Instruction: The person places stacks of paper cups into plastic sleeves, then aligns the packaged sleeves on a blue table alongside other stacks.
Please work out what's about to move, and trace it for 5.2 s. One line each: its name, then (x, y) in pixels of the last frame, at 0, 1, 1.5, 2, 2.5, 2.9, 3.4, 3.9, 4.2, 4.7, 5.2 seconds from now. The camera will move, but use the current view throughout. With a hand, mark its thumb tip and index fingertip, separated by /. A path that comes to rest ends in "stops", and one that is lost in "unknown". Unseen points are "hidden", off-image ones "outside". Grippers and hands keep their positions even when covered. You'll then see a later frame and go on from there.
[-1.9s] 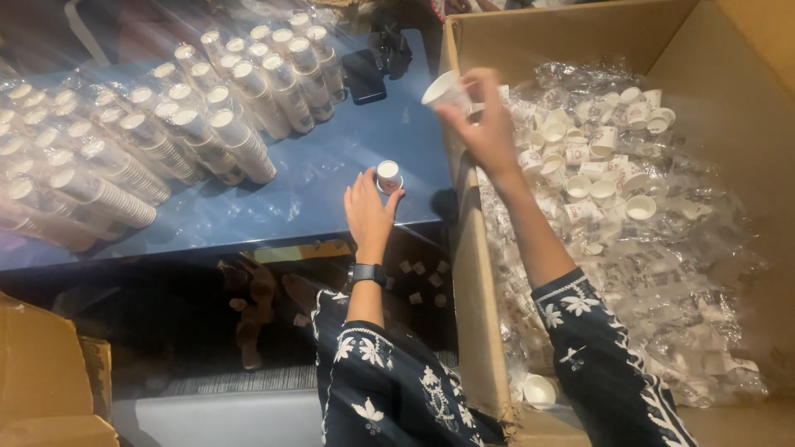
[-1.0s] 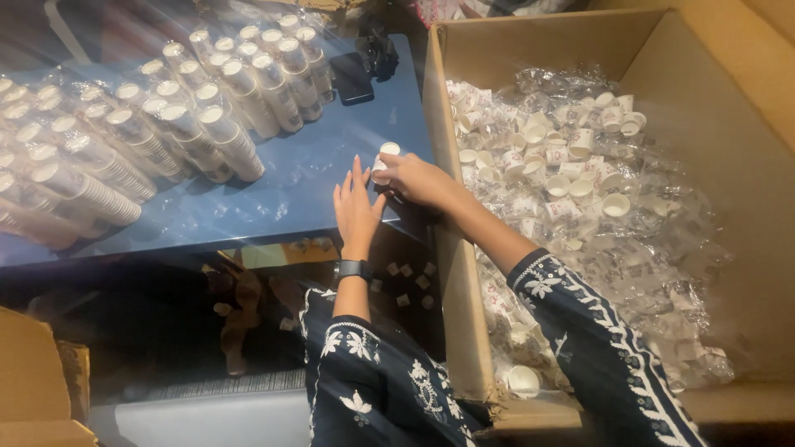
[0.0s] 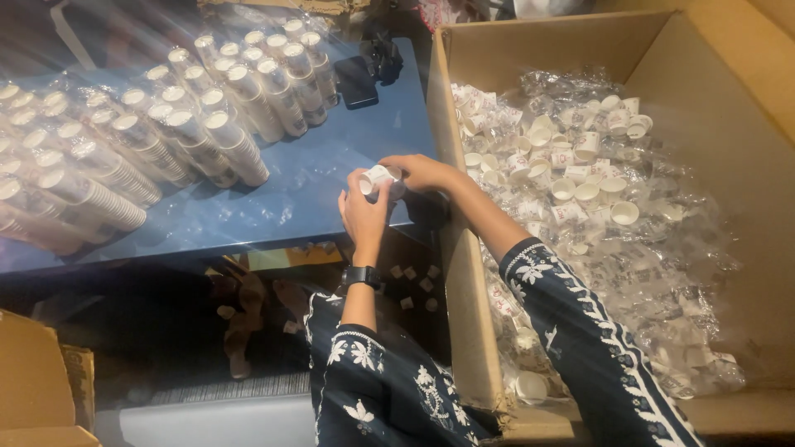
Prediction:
stack of upside-down paper cups: (393, 181) (374, 191) (391, 192) (392, 191) (396, 194) (395, 199) (396, 190) (398, 191) (397, 196) (391, 199) (393, 193)
white printed paper cup: hidden hidden hidden (548, 195) (397, 154) (395, 192) hidden hidden hidden hidden hidden
white printed paper cup: hidden hidden hidden hidden hidden hidden hidden (521, 154) (438, 110) (391, 184) hidden
left hand: (387, 180)/(364, 170) (397, 190)/(380, 183) (410, 196)/(388, 186) (412, 196)/(389, 187) (410, 204)/(395, 181) (410, 207)/(389, 164) (412, 200)/(395, 181) (414, 203)/(397, 184) (413, 206)/(395, 186) (400, 205)/(392, 184) (411, 203)/(393, 183)
right hand: (401, 183)/(379, 164) (485, 116)/(477, 107) (546, 208)/(544, 189) (544, 211)/(562, 198) (396, 163)/(395, 138) (414, 200)/(389, 178) (542, 181)/(561, 167) (515, 145)/(514, 142) (429, 129)/(436, 88) (402, 206)/(380, 186) (457, 129)/(442, 121)

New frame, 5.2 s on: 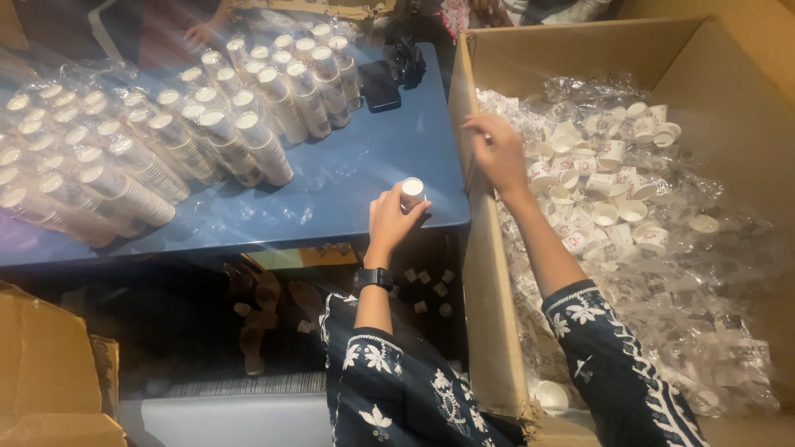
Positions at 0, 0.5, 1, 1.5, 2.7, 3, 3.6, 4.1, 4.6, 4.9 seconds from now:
white printed paper cup: hidden hidden (503, 127) (407, 186) (408, 170) (407, 170) (411, 170) (412, 158) (404, 184) hidden
left hand: (429, 204)/(412, 184) (430, 205)/(413, 188) (430, 204)/(412, 188) (419, 205)/(407, 185) (426, 203)/(407, 191) (425, 203)/(408, 185) (425, 202)/(409, 180) (418, 205)/(406, 179) (417, 197)/(404, 165) (426, 198)/(409, 182)
right hand: (479, 132)/(464, 124) (549, 233)/(552, 228) (508, 128)/(490, 106) (411, 170)/(413, 132) (421, 179)/(414, 159) (415, 177)/(416, 164) (415, 172)/(414, 152) (419, 168)/(420, 148) (414, 189)/(408, 174) (553, 161)/(550, 143)

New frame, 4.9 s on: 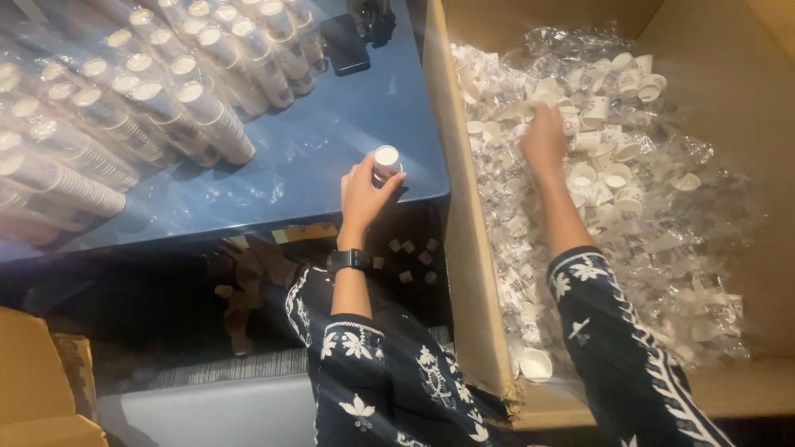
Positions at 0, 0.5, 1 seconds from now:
white printed paper cup: hidden (528, 120) (387, 149)
right hand: (537, 126)/(534, 106) (516, 120)/(535, 107) (391, 171)/(377, 134)

